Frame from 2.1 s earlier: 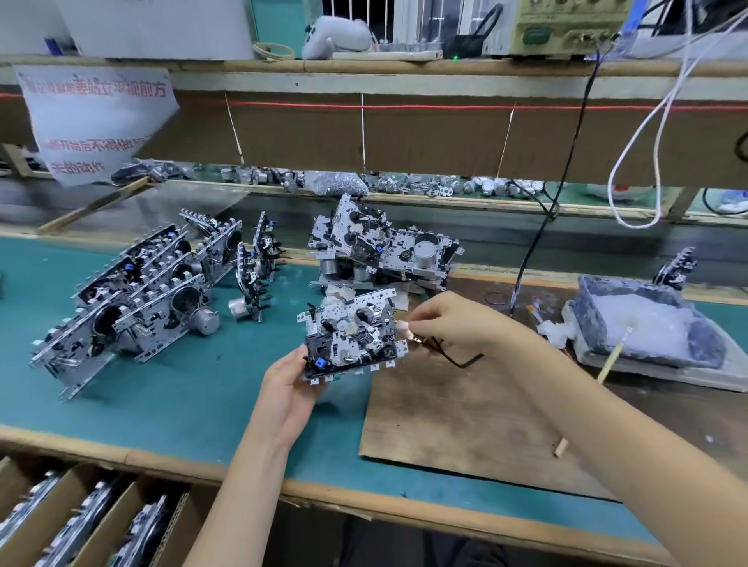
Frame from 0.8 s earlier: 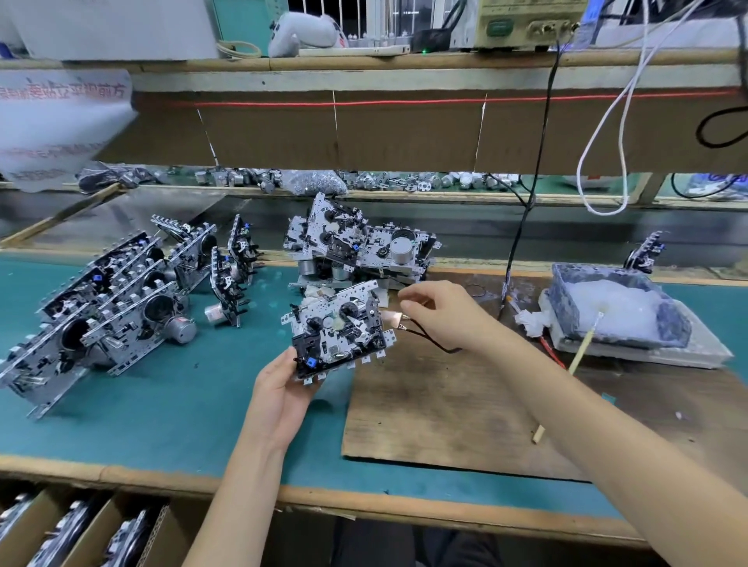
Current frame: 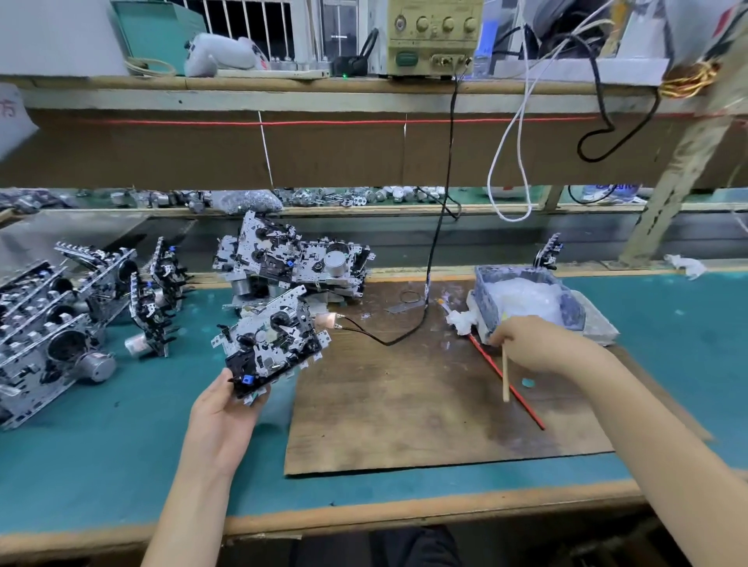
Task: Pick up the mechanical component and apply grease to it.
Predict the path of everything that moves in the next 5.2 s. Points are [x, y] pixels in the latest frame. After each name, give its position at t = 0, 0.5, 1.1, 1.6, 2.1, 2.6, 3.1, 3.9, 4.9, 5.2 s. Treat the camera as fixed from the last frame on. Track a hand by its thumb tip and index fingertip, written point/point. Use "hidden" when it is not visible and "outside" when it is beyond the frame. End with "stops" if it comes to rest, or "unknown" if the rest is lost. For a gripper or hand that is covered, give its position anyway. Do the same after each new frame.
wooden-handled grease brush: [505, 357] [493, 272] [333, 302] [314, 311] [313, 314] [312, 314] [321, 315] [318, 298] [430, 281] [486, 338]
right hand: [512, 339]/[493, 349] [477, 267]/[470, 268] [348, 299]/[331, 285] [326, 318]/[316, 306] [331, 326]/[316, 312] [330, 326]/[314, 312] [334, 327]/[319, 314] [340, 289]/[332, 272] [447, 267]/[436, 267] [493, 332]/[497, 333]

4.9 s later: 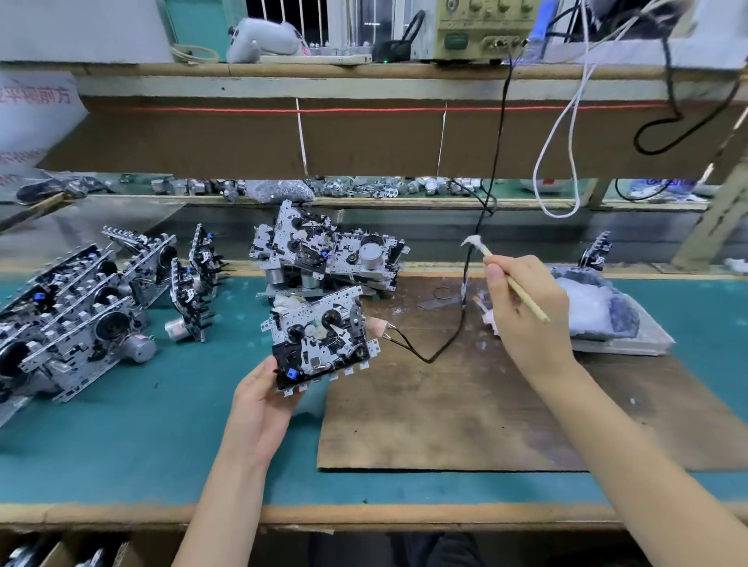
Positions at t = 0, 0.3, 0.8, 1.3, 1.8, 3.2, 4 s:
wooden-handled grease brush: [511, 282] [548, 345] [537, 387] [537, 387] [537, 387] [537, 387] [558, 314]
black power cable with connector: [469, 257] [473, 261] [471, 264] [479, 259] [453, 262] [470, 258] [478, 261]
right hand: [496, 265]/[482, 264] [538, 335]/[542, 336] [483, 325]/[472, 314] [369, 321]/[385, 353] [366, 310]/[390, 339] [445, 297]/[456, 319] [553, 311]/[540, 303]

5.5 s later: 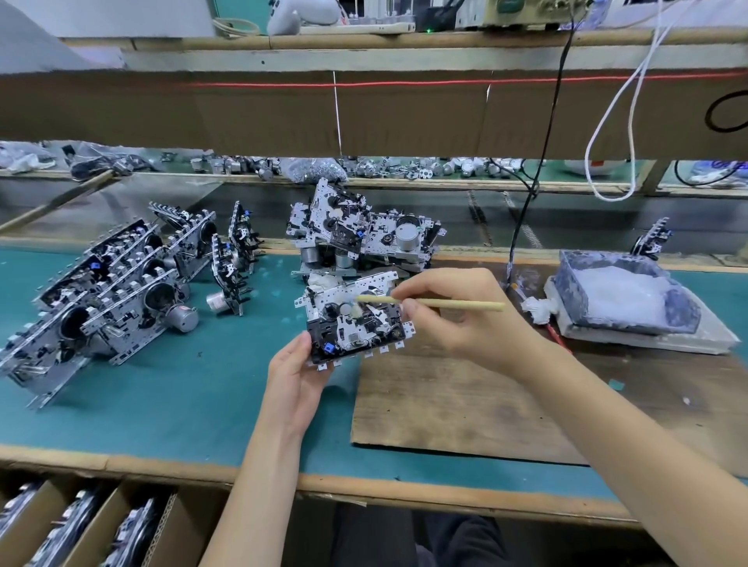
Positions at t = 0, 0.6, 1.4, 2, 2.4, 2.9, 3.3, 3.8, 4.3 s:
metal cassette mechanism: [355, 317] [350, 317] [346, 316] [348, 318] [349, 318] [349, 319] [352, 319] [358, 320] [379, 317]
wooden-handled grease brush: [429, 303] [369, 283] [412, 306] [412, 310] [409, 320] [414, 322] [426, 311] [543, 352] [574, 352]
black power cable with connector: [513, 243] [512, 243] [517, 242] [517, 242] [516, 243] [518, 244] [520, 240] [525, 244] [528, 240]
left hand: [314, 333]/[338, 326] [314, 332]/[340, 327] [308, 331]/[333, 324] [308, 330]/[334, 325] [310, 331]/[334, 327] [311, 331]/[335, 328] [312, 329]/[337, 329] [311, 329]/[334, 335] [329, 323]/[355, 322]
right hand: [403, 299]/[389, 294] [357, 361]/[348, 266] [380, 299]/[375, 307] [384, 302]/[378, 303] [390, 318]/[384, 314] [393, 317]/[382, 316] [404, 298]/[388, 294] [563, 346]/[555, 328] [503, 333]/[490, 335]

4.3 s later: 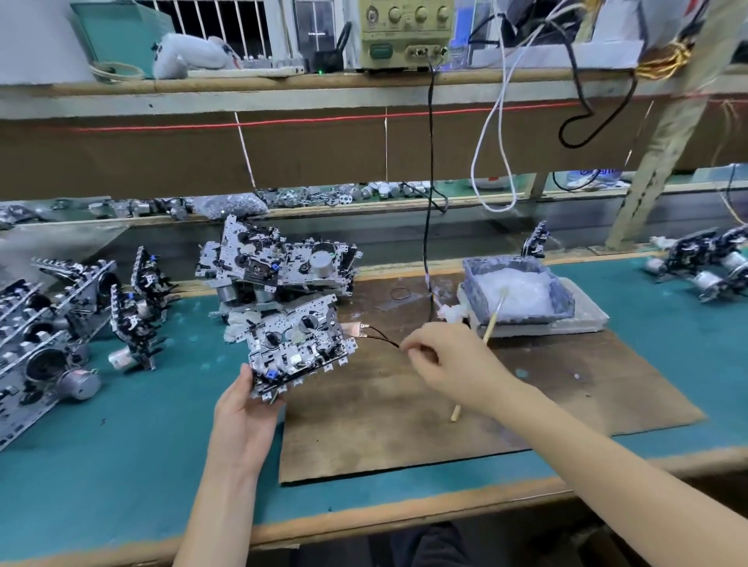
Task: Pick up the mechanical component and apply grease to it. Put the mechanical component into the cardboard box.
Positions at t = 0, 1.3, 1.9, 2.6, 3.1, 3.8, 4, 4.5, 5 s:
metal cassette mechanism: [298, 347] hidden hidden [318, 337] [333, 345] [335, 349] [333, 349] [317, 338] [320, 332]
black power cable with connector: [425, 255] hidden hidden [379, 242] [414, 237] [407, 237] [410, 238] [417, 237] [420, 240]

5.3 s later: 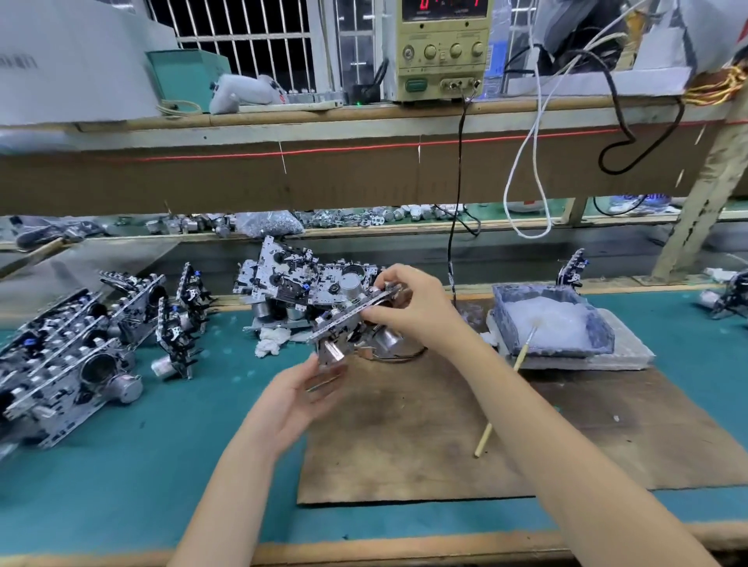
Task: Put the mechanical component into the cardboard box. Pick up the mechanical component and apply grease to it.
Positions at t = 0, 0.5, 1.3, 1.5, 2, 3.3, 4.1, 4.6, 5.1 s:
metal cassette mechanism: [356, 325] [357, 338] outside outside hidden hidden hidden hidden hidden
metal cassette mechanism: [173, 340] [173, 340] [173, 340] [173, 340] [173, 340] [173, 340] [177, 328] [213, 323] [360, 311]
left hand: [320, 359]/[337, 360] [339, 302]/[342, 304] outside unknown
right hand: [360, 309]/[372, 290] [354, 320]/[371, 307] outside outside unknown

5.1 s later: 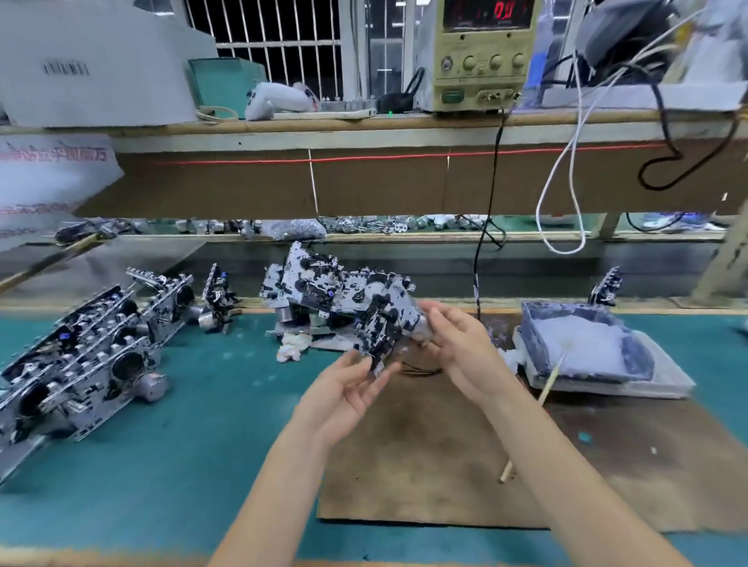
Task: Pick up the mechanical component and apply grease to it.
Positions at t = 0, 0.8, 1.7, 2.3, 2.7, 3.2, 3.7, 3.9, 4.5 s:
metal cassette mechanism: [388, 324] [372, 361] [370, 366] [377, 367] [374, 366] [357, 370] [376, 368] stops
wooden-handled grease brush: [539, 406] [539, 406] [539, 406] [539, 406] [539, 406] [539, 406] [539, 406] [539, 406] [552, 342]
left hand: [374, 365]/[378, 353] [346, 395]/[359, 378] [332, 381]/[356, 376] [350, 379]/[362, 375] [338, 379]/[358, 374] [335, 375]/[359, 373] [339, 377]/[363, 376] [335, 375]/[359, 375] [336, 378]/[355, 385]
right hand: [423, 312]/[407, 305] [409, 327]/[407, 348] [420, 341]/[447, 365] [418, 345]/[443, 371] [416, 346]/[435, 373] [358, 409]/[348, 306] [406, 328]/[406, 305] [486, 385]/[507, 388] [548, 335]/[553, 345]

